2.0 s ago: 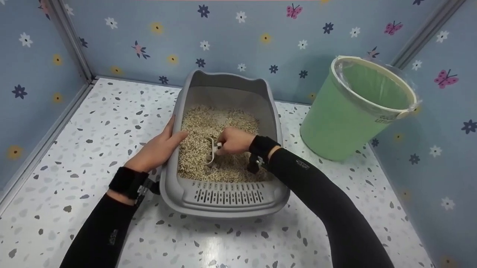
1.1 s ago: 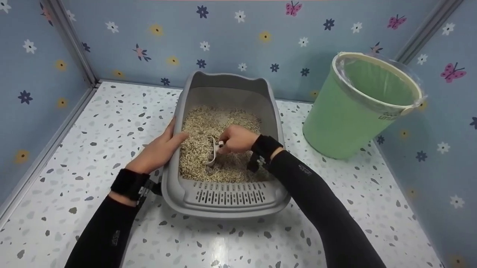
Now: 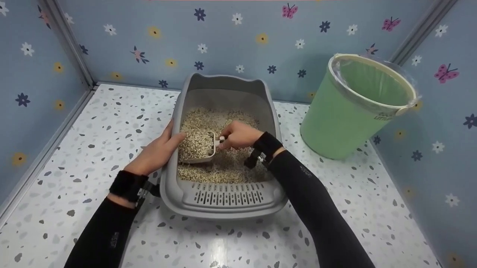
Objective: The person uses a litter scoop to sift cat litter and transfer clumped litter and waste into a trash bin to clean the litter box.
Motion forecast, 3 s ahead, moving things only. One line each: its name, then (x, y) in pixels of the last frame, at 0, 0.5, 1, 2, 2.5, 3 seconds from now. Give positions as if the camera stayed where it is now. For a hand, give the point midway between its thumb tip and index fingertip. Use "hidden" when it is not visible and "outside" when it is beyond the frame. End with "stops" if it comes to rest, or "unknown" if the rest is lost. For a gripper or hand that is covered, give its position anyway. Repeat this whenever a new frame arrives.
white slotted litter scoop: (203, 146) (203, 143) (211, 131) (216, 119) stops
right hand: (220, 143) (224, 139) (231, 134) (230, 130) (228, 127) (232, 128)

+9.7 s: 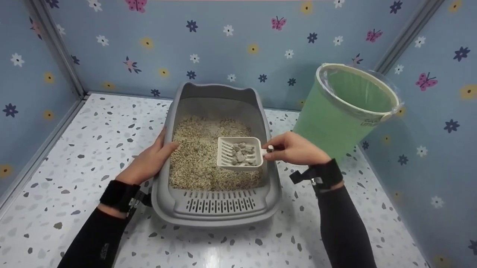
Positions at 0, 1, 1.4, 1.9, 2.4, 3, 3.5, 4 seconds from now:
white slotted litter scoop: (243, 153) (238, 149) (253, 134) (294, 103) (342, 79) (361, 82) (362, 87) (359, 82)
gray litter clumps: (243, 153) (239, 150) (254, 135) (295, 103) (344, 80) (362, 85) (351, 98) hidden
right hand: (251, 153) (253, 150) (269, 137) (312, 113) (353, 93) (370, 97) (377, 95) (381, 87)

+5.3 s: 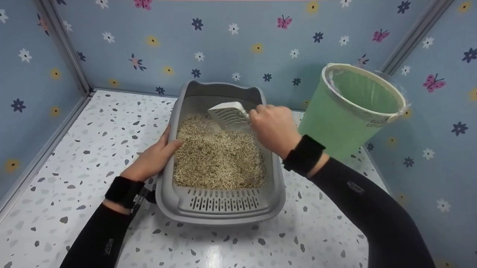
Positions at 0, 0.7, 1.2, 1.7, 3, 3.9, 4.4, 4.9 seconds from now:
white slotted litter scoop: (232, 116) (198, 123) (187, 134) (198, 148) (226, 130) (235, 134) (225, 132) (217, 134)
right hand: (252, 116) (211, 119) (200, 134) (207, 148) (242, 122) (251, 127) (239, 130) (231, 138)

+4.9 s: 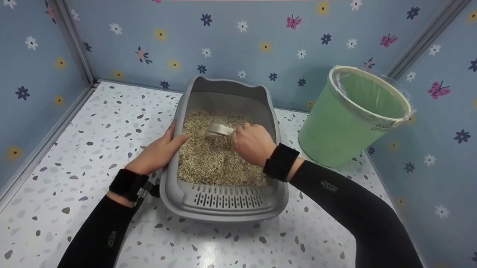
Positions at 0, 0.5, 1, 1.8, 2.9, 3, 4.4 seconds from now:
white slotted litter scoop: (221, 131) (219, 129) (219, 142) (239, 139) stops
left hand: (176, 121) (176, 121) (176, 121) (171, 122) (176, 131) (175, 130) (148, 138)
right hand: (237, 135) (232, 134) (231, 159) (275, 123) (273, 146) (274, 148) (285, 138)

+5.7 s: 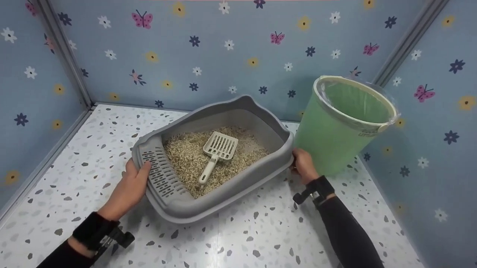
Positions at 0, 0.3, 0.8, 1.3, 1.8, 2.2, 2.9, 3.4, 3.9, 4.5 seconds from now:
left hand: (139, 153) (139, 143) (142, 152) (142, 152) (141, 149) (139, 155) (134, 146) (138, 145) (141, 143) (153, 135)
right hand: (287, 150) (288, 158) (288, 153) (286, 158) (286, 161) (282, 157) (284, 161) (283, 164) (283, 161) (280, 168)

